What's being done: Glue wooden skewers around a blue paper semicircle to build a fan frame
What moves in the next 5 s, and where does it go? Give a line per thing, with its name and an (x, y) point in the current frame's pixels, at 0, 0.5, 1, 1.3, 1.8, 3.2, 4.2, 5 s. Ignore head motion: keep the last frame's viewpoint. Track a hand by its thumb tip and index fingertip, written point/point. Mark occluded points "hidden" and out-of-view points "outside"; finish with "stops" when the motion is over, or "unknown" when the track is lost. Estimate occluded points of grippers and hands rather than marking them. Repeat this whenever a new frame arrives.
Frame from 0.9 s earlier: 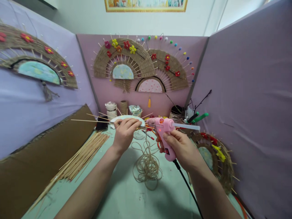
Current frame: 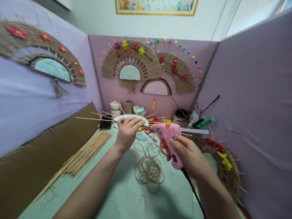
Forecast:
blue paper semicircle with wooden skewers: (131, 120) (131, 119) (129, 118) (129, 117) (128, 118) (130, 115) (136, 119) (137, 121)
pink hot glue gun: (172, 137) (173, 135) (173, 134) (174, 134) (174, 134) (193, 161) (174, 156) (164, 158)
left hand: (139, 124)/(146, 121) (139, 124)/(144, 122) (134, 122)/(142, 120) (134, 122)/(141, 119) (134, 122)/(141, 118) (130, 121)/(137, 116) (135, 124)/(142, 120) (137, 126)/(144, 121)
right hand: (167, 138)/(166, 147) (170, 134)/(168, 144) (173, 136)/(164, 144) (177, 135)/(168, 145) (176, 136)/(170, 145) (195, 171)/(182, 168) (173, 163)/(165, 161) (162, 167)/(160, 165)

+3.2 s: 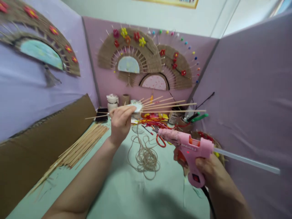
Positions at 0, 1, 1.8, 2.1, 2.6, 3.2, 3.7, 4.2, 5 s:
blue paper semicircle with wooden skewers: (130, 109) (136, 113) (137, 114) (137, 115) (137, 115) (137, 115) (138, 115) (134, 114) (136, 113)
pink hot glue gun: (191, 151) (174, 147) (164, 149) (162, 149) (162, 149) (163, 149) (166, 148) (172, 150) (186, 159)
left hand: (130, 115)/(137, 110) (135, 118)/(142, 114) (137, 119)/(144, 115) (137, 119)/(144, 115) (137, 120)/(143, 115) (137, 120)/(144, 114) (138, 120)/(144, 114) (135, 117)/(138, 110) (135, 119)/(142, 113)
right hand: (192, 160)/(179, 158) (172, 154)/(164, 152) (162, 157)/(159, 156) (160, 159)/(156, 145) (159, 160)/(156, 145) (161, 161)/(156, 145) (162, 159)/(160, 156) (172, 154)/(172, 154) (149, 135)/(148, 127)

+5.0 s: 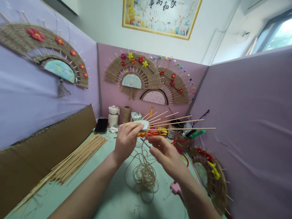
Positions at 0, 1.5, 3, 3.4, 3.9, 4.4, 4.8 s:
blue paper semicircle with wooden skewers: (138, 126) (144, 130) (144, 133) (143, 135) (135, 131) (141, 135) (144, 139)
loose bundle of jute twine: (144, 176) (148, 174) (146, 178) (146, 179) (147, 178) (156, 178) (155, 178)
left hand: (136, 131)/(144, 126) (143, 134)/(148, 126) (146, 135)/(145, 131) (142, 133)/(144, 132) (138, 133)/(139, 129) (144, 137)/(145, 133) (148, 142)/(149, 137)
right hand: (150, 148)/(149, 140) (159, 133)/(157, 136) (153, 135)/(153, 143) (152, 136)/(151, 142) (164, 137)/(165, 145) (204, 136)/(202, 140) (210, 131)/(208, 133)

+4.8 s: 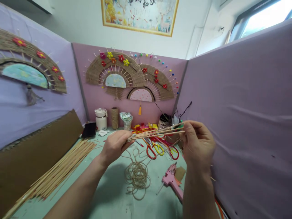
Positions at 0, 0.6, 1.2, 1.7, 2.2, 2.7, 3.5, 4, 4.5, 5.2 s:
blue paper semicircle with wooden skewers: (129, 139) (122, 132) (115, 133) (114, 132) (113, 132) (112, 132) (113, 129) (114, 133) (111, 136) (111, 134)
left hand: (132, 141)/(133, 136) (121, 131)/(121, 128) (108, 124)/(102, 118) (106, 126)/(103, 120) (104, 125)/(102, 120) (104, 126)/(99, 121) (109, 122)/(104, 116) (112, 126)/(105, 119) (108, 129)/(103, 124) (108, 127)/(102, 115)
right hand: (185, 122)/(185, 124) (167, 124)/(166, 127) (136, 140)/(139, 147) (134, 141)/(137, 148) (134, 141)/(137, 148) (134, 140)/(137, 148) (146, 137)/(146, 139) (151, 134)/(152, 136) (145, 137)/(146, 140) (137, 138)/(138, 139)

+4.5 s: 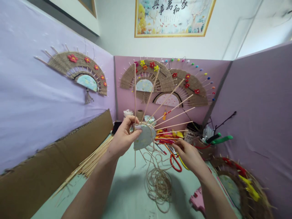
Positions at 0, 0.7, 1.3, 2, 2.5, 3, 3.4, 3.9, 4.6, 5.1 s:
blue paper semicircle with wooden skewers: (144, 136) (144, 134) (151, 134) (142, 128) (145, 129) (146, 130) (142, 127) (136, 125) (154, 135) (160, 137)
loose bundle of jute twine: (159, 184) (159, 183) (161, 183) (163, 183) (168, 182) (166, 183) (164, 183) (160, 183) (163, 183) (167, 186)
left hand: (142, 130)/(138, 125) (142, 128)/(138, 116) (152, 128)/(151, 125) (140, 121)/(135, 112) (144, 125)/(141, 113) (145, 127)/(144, 116) (141, 122)/(138, 113) (128, 116)/(125, 114) (151, 131)/(148, 127) (159, 140)/(157, 134)
right hand: (173, 144)/(173, 147) (166, 143)/(165, 144) (157, 146)/(158, 141) (189, 134)/(190, 139) (232, 130)/(227, 135) (233, 129)/(233, 133) (212, 131)/(212, 133) (163, 148)/(166, 152) (163, 149)/(166, 135) (162, 150)/(165, 136)

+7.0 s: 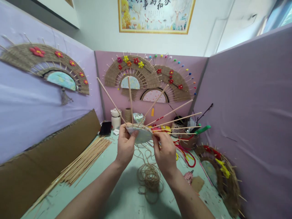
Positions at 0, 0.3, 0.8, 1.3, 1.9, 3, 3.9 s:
blue paper semicircle with wooden skewers: (139, 134) (134, 131) (128, 127) (132, 129) (123, 125) (121, 124) (125, 126)
left hand: (137, 129)/(133, 127) (128, 123)/(125, 121) (122, 118)/(120, 117) (128, 121)/(125, 118) (116, 117)/(114, 117) (112, 116)/(111, 116) (117, 117)/(116, 117)
right hand: (155, 137)/(151, 136) (155, 135)/(152, 137) (185, 127)/(186, 124) (208, 126)/(206, 117) (157, 138)/(159, 144) (161, 141)/(163, 143) (182, 126)/(180, 127)

